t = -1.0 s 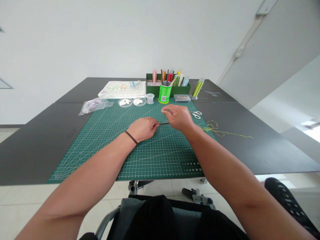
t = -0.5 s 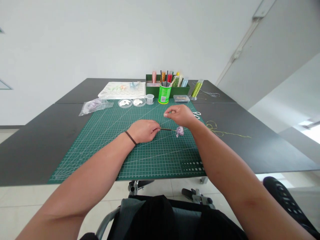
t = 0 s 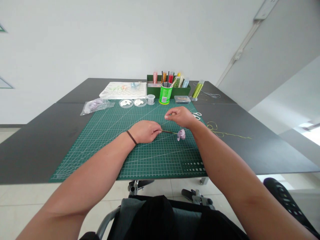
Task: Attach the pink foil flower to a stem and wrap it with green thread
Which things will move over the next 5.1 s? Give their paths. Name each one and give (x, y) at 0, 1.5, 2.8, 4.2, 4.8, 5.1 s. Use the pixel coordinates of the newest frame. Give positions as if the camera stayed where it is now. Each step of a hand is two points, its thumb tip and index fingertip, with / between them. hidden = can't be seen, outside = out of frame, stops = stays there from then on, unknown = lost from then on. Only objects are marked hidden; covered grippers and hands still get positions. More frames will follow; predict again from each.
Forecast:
pink foil flower on dark stem: (166, 131) (154, 106) (164, 125) (159, 108) (153, 104) (149, 102)
left hand: (160, 131)/(160, 134) (150, 111)/(152, 112) (158, 127)/(158, 128) (157, 114)/(155, 113) (149, 110)/(149, 109) (146, 109)/(146, 109)
right hand: (164, 118)/(165, 119) (159, 118)/(159, 121) (162, 115)/(161, 116) (162, 120)/(164, 120) (159, 118)/(161, 121) (158, 119)/(157, 121)

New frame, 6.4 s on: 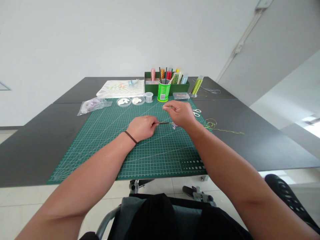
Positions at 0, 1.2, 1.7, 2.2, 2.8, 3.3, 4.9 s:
pink foil flower on dark stem: (162, 123) (164, 122) (152, 102) (157, 109) (159, 111) (158, 112) (159, 109)
left hand: (156, 124)/(156, 125) (158, 123)/(160, 123) (151, 110)/(148, 108) (157, 114)/(154, 114) (156, 116)/(155, 116) (158, 117)/(157, 115) (158, 114)/(155, 113)
right hand: (164, 107)/(162, 109) (162, 118)/(164, 118) (159, 110)/(159, 107) (162, 104)/(161, 107) (161, 104)/(162, 108) (161, 105)/(163, 109) (153, 111)/(154, 113)

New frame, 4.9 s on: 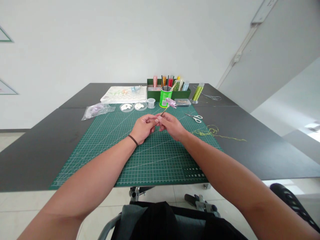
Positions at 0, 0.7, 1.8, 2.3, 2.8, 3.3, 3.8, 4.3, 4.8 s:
pink foil flower on dark stem: (162, 115) (161, 114) (162, 119) (160, 122) (160, 123) (160, 120) (160, 120) (160, 117) (159, 117)
left hand: (161, 120)/(158, 119) (161, 120)/(158, 119) (162, 122)/(157, 123) (160, 123)/(157, 126) (157, 121)/(156, 119) (159, 117)/(158, 121) (161, 119)/(159, 120) (159, 121)/(158, 120) (157, 121)/(157, 126)

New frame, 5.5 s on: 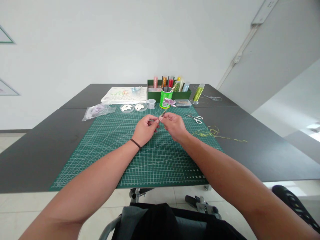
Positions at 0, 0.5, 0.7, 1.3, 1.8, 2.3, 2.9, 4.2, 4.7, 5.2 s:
pink foil flower on dark stem: (161, 117) (161, 116) (162, 116) (163, 133) (165, 139) (164, 131) (163, 128) (163, 136) (160, 133) (160, 122)
left hand: (159, 121)/(158, 121) (159, 120)/(157, 121) (159, 120)/(158, 122) (161, 123)/(163, 120) (162, 130)/(160, 130) (161, 122)/(157, 124) (160, 119)/(155, 121) (164, 130)/(160, 139) (163, 133)/(162, 135) (160, 126)/(158, 127)
right hand: (157, 117)/(162, 120) (157, 117)/(159, 119) (158, 117)/(160, 119) (160, 126)/(163, 129) (162, 134)/(162, 137) (159, 124)/(163, 129) (159, 124)/(162, 126) (165, 138)/(165, 138) (164, 131)/(161, 135) (163, 125)/(159, 117)

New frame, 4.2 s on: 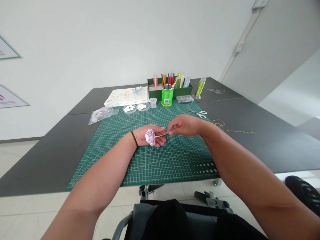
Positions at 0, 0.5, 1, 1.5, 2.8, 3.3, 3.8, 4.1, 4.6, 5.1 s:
pink foil flower on dark stem: (167, 133) (164, 131) (163, 119) (162, 113) stops
green thread: (218, 126) (218, 126) (217, 127) (212, 129) (211, 129) (211, 128) (212, 128) (211, 129) stops
left hand: (167, 128)/(164, 136) (166, 131)/(166, 132) (163, 123)/(161, 125) (161, 118)/(160, 120) (160, 118)/(161, 121) (161, 118)/(161, 121) (165, 119)/(165, 122) (162, 119)/(162, 121) stops
right hand: (168, 135)/(169, 135) (168, 128)/(165, 132) (166, 122)/(161, 115) (161, 116)/(163, 117) (161, 117)/(162, 119) (160, 117)/(160, 116) (162, 118)/(161, 120) stops

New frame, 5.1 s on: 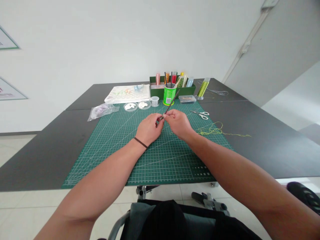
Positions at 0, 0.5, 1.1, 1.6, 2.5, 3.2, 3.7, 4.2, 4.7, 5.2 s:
pink foil flower on dark stem: (166, 113) (165, 112) (163, 112) (163, 112) (164, 111) (174, 129) (171, 131) (162, 117) (153, 106) (153, 105)
green thread: (214, 131) (213, 131) (214, 131) (214, 130) (216, 130) (218, 130) (222, 131) (227, 134) stops
left hand: (163, 120)/(163, 120) (161, 119)/(163, 120) (159, 118)/(159, 118) (159, 117)/(160, 119) (164, 116)/(162, 118) (167, 131)/(169, 132) (163, 131)/(164, 134) (156, 122)/(156, 123) (149, 113)/(150, 116) (151, 112)/(152, 114)
right hand: (162, 116)/(164, 118) (162, 115)/(165, 118) (163, 116)/(163, 118) (163, 116)/(164, 118) (165, 115)/(165, 117) (169, 113)/(168, 114) (172, 112)/(170, 115) (168, 118)/(166, 121) (169, 117)/(166, 120) (170, 115)/(167, 116)

